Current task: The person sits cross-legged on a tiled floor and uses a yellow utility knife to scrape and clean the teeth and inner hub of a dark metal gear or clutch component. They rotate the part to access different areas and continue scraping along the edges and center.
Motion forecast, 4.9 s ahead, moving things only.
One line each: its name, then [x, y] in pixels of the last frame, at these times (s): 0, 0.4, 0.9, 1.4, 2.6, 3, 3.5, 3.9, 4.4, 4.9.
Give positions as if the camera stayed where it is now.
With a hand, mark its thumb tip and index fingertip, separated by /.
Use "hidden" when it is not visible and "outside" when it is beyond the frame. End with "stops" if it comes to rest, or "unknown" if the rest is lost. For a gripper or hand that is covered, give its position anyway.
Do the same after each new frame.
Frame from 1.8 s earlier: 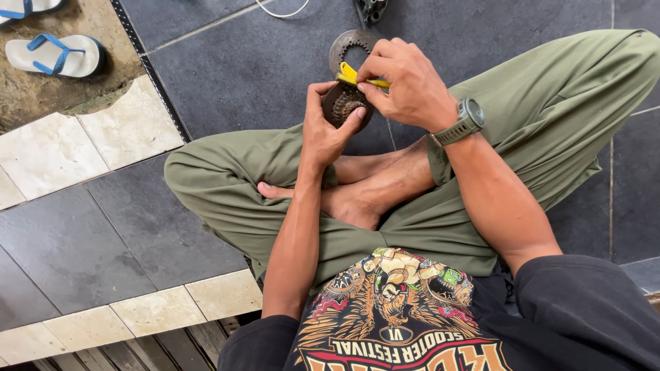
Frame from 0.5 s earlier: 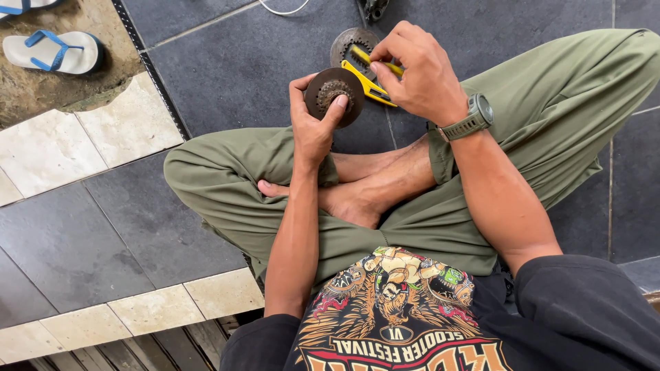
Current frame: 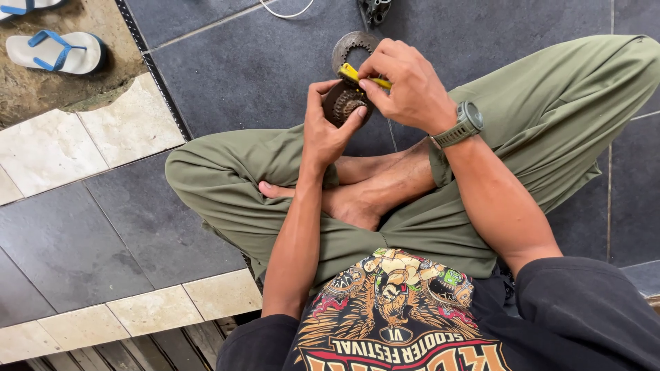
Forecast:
dark metal clutch gear with disc: [346, 105] [346, 105] [336, 96] [331, 93] [318, 93] [309, 92] [309, 88] [310, 91] [316, 93] [319, 95]
thin yellow cleaning tool: [378, 82] [374, 87] [379, 74] [379, 67] [378, 70] [369, 68] [360, 71] [357, 93] [356, 99] [356, 113]
left hand: [363, 110]/[339, 86] [367, 112]/[342, 90] [350, 99]/[324, 79] [343, 96]/[316, 76] [294, 90]/[298, 61] [295, 95]/[301, 70] [288, 88]/[320, 67] [286, 85]/[326, 67] [293, 91]/[317, 72] [297, 94]/[315, 75]
right hand: [364, 81]/[366, 77] [357, 85]/[359, 81] [370, 73]/[362, 66] [375, 64]/[358, 42] [367, 69]/[361, 62] [358, 67]/[352, 57] [349, 69]/[343, 62] [342, 94]/[339, 87] [345, 102]/[344, 95] [342, 111]/[344, 109]

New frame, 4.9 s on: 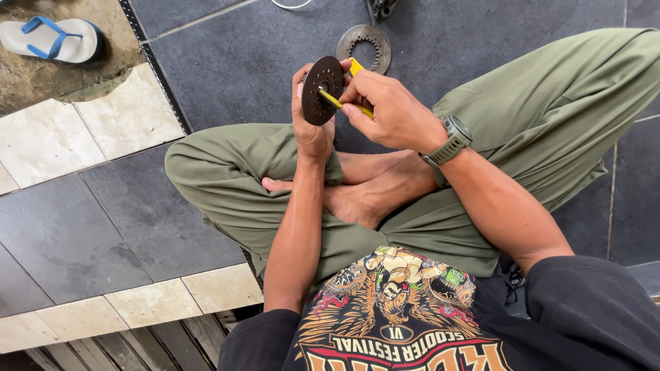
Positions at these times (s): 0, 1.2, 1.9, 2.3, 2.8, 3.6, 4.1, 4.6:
dark metal clutch gear with disc: [323, 91] [320, 90] [330, 97] [330, 97] [333, 98] [333, 97] [337, 95] [339, 91]
thin yellow cleaning tool: [360, 109] [378, 85] [372, 100] [373, 96] [375, 88] [381, 78] stops
left hand: [300, 90]/[318, 70] [301, 92]/[327, 76] [319, 90]/[331, 63] [314, 91]/[332, 66] [313, 87]/[338, 68] [313, 89]/[349, 94] [315, 83]/[337, 90] [319, 83]/[336, 84]
right hand: [345, 107]/[348, 105] [363, 90]/[362, 78] [357, 108]/[362, 102] [361, 102]/[360, 98] [364, 95]/[369, 90] [354, 83]/[367, 88] [357, 79]/[369, 87] [364, 88]/[369, 85]

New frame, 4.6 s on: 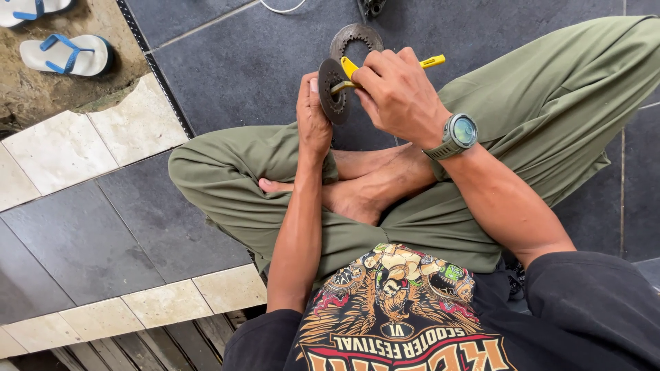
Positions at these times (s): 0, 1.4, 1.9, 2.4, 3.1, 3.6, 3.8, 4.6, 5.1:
dark metal clutch gear with disc: [333, 91] [344, 82] [342, 82] [346, 84] [345, 79] [345, 83] [338, 81] [337, 79] [341, 76]
thin yellow cleaning tool: [377, 76] [379, 84] [377, 84] [337, 87] [336, 81] [341, 85] [377, 75] [330, 78] [372, 77]
left hand: [313, 83]/[331, 84] [357, 98]/[325, 63] [358, 93]/[327, 68] [362, 97]/[329, 68] [360, 88]/[331, 59] [360, 95]/[335, 66] [352, 91]/[327, 69] [346, 90]/[327, 64] [345, 83]/[325, 73]
right hand: [358, 86]/[361, 84] [367, 83]/[369, 92] [359, 85]/[366, 87] [356, 76]/[353, 88] [373, 79]/[362, 80] [383, 79]/[376, 85] [369, 79]/[363, 75] [360, 81]/[356, 79] [360, 81]/[363, 78]

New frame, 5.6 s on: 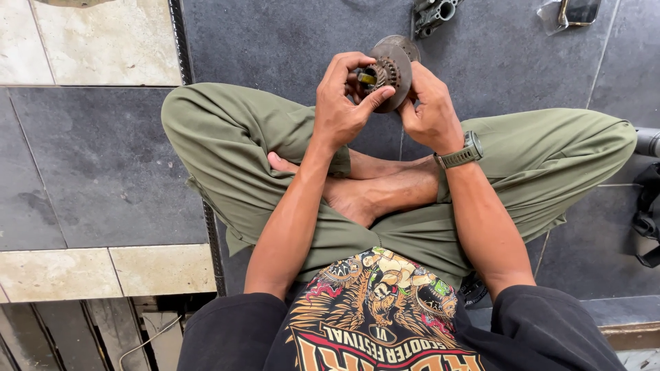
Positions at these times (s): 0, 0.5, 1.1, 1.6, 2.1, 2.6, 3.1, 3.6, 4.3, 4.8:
thin yellow cleaning tool: [368, 78] [410, 90] [369, 79] [372, 79] [414, 87] [410, 89] [392, 85] [374, 80] [398, 83] [416, 85]
left hand: [389, 88]/[373, 64] [390, 80]/[366, 74] [390, 89]/[373, 62] [392, 90]/[378, 64] [390, 84]/[367, 65] [393, 86]/[361, 76] [391, 85]/[371, 63] [389, 95]/[382, 66] [388, 85]/[372, 66] [387, 84]/[371, 67]

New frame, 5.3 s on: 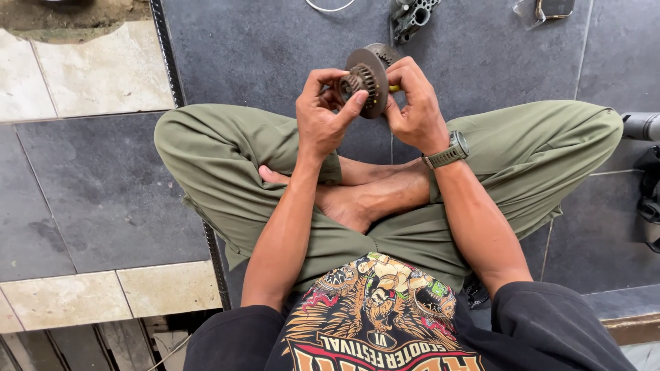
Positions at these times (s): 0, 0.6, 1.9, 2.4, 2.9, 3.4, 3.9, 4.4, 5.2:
thin yellow cleaning tool: [394, 89] [395, 89] [349, 94] [347, 93] [344, 92] hidden hidden hidden hidden
left hand: [362, 94]/[345, 81] [363, 93]/[345, 82] [367, 97]/[351, 82] [368, 97]/[347, 86] [365, 94]/[344, 84] [361, 93]/[340, 85] [361, 94]/[341, 85] [367, 98]/[344, 87] [372, 103]/[346, 89]
right hand: [381, 89]/[385, 90] [382, 93]/[382, 87] [378, 98]/[371, 90] [376, 97]/[371, 90] [374, 95]/[374, 94] [376, 94]/[373, 92] [376, 93]/[376, 91] [378, 93]/[376, 92] [385, 92]/[388, 95]

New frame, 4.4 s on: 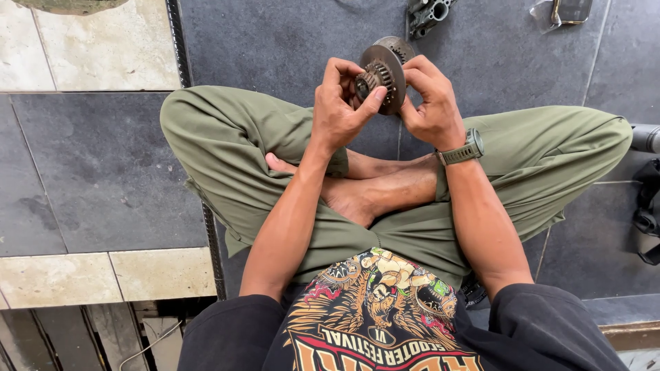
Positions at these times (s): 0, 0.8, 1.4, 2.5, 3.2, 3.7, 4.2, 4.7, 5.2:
dark metal clutch gear with disc: [379, 79] [383, 83] [386, 86] [391, 97] [391, 91] [390, 90] [390, 85] stops
thin yellow cleaning tool: hidden hidden [420, 84] [376, 109] [422, 86] [378, 105] [378, 102] [377, 100] [428, 81]
left hand: [382, 90]/[359, 79] [387, 97]/[362, 80] [390, 102]/[367, 83] [390, 115]/[381, 89] [395, 104]/[384, 78] [391, 104]/[384, 79] [394, 102]/[380, 75] [396, 107]/[387, 76] [396, 104]/[388, 75]
right hand: [394, 87]/[391, 86] [400, 86]/[403, 89] [406, 84]/[407, 89] [406, 94]/[405, 100] [412, 90]/[418, 96] [407, 88]/[409, 94] [408, 87]/[415, 94] [408, 86]/[411, 94] [416, 83]/[421, 91]

